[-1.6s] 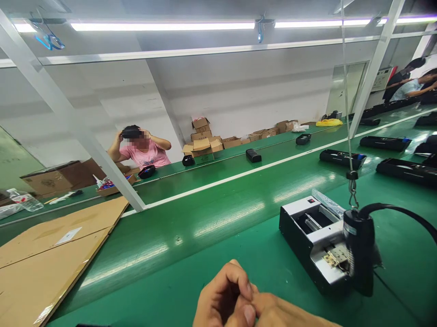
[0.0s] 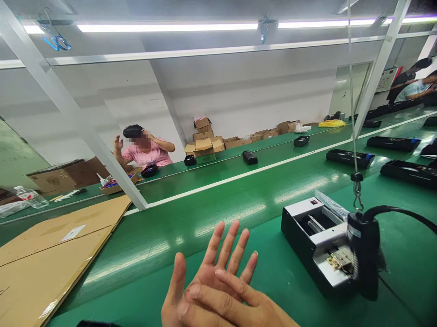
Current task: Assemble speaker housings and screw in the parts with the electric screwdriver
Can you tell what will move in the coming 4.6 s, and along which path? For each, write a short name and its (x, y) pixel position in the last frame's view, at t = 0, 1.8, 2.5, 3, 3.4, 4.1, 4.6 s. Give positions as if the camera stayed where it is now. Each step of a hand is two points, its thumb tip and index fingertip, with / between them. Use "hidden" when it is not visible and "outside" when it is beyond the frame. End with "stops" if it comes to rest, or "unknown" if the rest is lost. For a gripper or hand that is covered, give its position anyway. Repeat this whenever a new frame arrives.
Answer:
black speaker housing with two drivers: (97, 323) outside outside outside outside outside outside
left hand: (185, 247)/(225, 224) outside outside unknown
right hand: (200, 320)/(185, 316) outside outside outside outside outside outside

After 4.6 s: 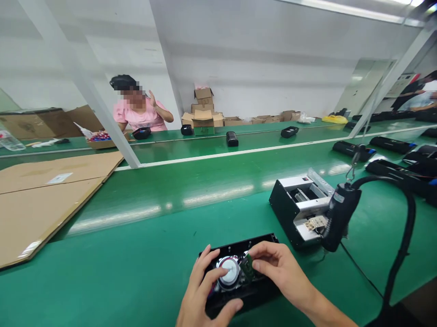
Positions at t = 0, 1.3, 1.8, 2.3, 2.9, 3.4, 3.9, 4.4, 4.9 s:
black speaker housing with two drivers: (242, 274) (247, 275) (248, 275) (248, 271) (246, 251) (243, 253) (244, 252) (244, 253) (245, 260)
left hand: (231, 295)/(225, 275) (221, 305)/(231, 301) (228, 302)/(231, 304) (228, 301)/(234, 299) (234, 280)/(225, 268) (234, 270)/(221, 260) (237, 275)/(222, 263) (238, 276)/(223, 264) (233, 287)/(226, 276)
right hand: (249, 265)/(246, 261) (261, 299)/(248, 314) (257, 301)/(248, 312) (245, 287)/(241, 297) (241, 271)/(233, 262) (236, 272)/(234, 256) (234, 276)/(236, 258) (235, 278)/(238, 259) (254, 261)/(241, 246)

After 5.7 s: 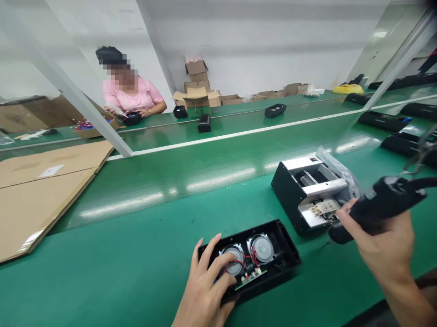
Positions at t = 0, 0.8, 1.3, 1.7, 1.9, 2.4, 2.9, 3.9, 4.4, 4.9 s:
black speaker housing with two drivers: (249, 263) (244, 264) (244, 263) (248, 245) (247, 243) (247, 244) (247, 261) (258, 253) (253, 254) (259, 255)
black electric screwdriver: (374, 207) (347, 205) (347, 205) (347, 205) (347, 205) (347, 205) (345, 202) (409, 190) (420, 220) outside
small green circuit board: (251, 277) (250, 278) (249, 278) hidden hidden hidden (248, 275) (265, 264) (265, 268) (265, 271)
left hand: (229, 284)/(233, 286) (224, 278)/(231, 281) (225, 279)/(231, 280) (229, 277)/(225, 271) (231, 273)/(223, 264) (234, 271)/(224, 265) (227, 282)/(232, 283) (244, 271)/(249, 275) (249, 274)/(253, 278) (248, 278)/(253, 280)
right hand: (335, 208)/(357, 204) (277, 283)/(267, 273) (273, 275)/(263, 276) (248, 272)/(235, 264) (242, 265)/(236, 260) (242, 266)/(240, 259) (327, 207)/(349, 193) (346, 194)/(360, 185) unknown

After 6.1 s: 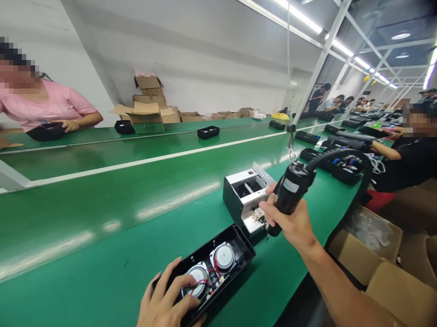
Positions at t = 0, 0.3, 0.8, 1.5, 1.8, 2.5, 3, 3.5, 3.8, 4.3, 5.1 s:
black speaker housing with two drivers: (208, 274) (208, 275) (198, 278) (203, 276) (208, 268) (192, 303) (190, 302) (189, 301) (197, 301) (194, 302) hidden
black electric screwdriver: (289, 197) (286, 242) (230, 266) (235, 267) (235, 296) (290, 235) (286, 239) (286, 240) (284, 237) (284, 237) (284, 233)
small green circuit board: (216, 287) (210, 296) hidden hidden hidden (196, 320) (200, 314) (204, 309) (199, 323) (204, 315) hidden
left hand: (194, 304)/(195, 306) (194, 306)/(199, 303) (197, 296)/(202, 296) (197, 300)/(204, 295) (199, 299)/(205, 279) outside/(180, 326) unknown
right hand: (261, 202)/(268, 193) (229, 276)/(236, 241) (171, 314)/(185, 282) (171, 319)/(188, 284) outside/(185, 312) (266, 239)/(271, 227) (258, 245)/(263, 232) (258, 246)/(264, 232) (256, 245)/(263, 230) (256, 245)/(262, 229) (268, 233)/(269, 221)

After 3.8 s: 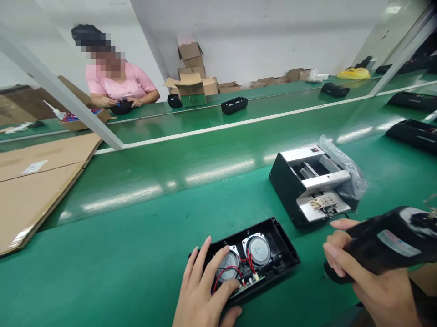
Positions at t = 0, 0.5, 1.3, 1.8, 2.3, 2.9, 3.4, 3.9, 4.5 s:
black speaker housing with two drivers: (244, 265) (243, 267) hidden hidden (238, 264) (237, 265) (236, 267) (237, 271) (243, 272)
black electric screwdriver: (379, 243) (373, 243) (397, 238) outside hidden hidden hidden hidden (366, 199)
left hand: (230, 295)/(230, 285) (256, 293)/(243, 289) unknown
right hand: (329, 242)/(337, 225) (326, 241)/(334, 223) (354, 234)/(351, 217) (379, 176)/(392, 173) (371, 277)/(388, 257) (332, 273)/(329, 246) unknown

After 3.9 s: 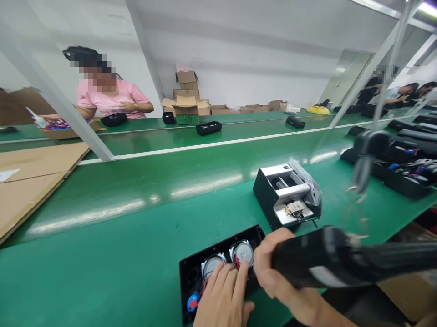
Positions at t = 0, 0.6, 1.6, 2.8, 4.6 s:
black speaker housing with two drivers: (224, 272) (229, 273) (224, 254) (220, 244) hidden
left hand: (241, 288)/(242, 272) (195, 301)/(194, 289) (195, 284)/(185, 257) (189, 259)/(180, 242) unknown

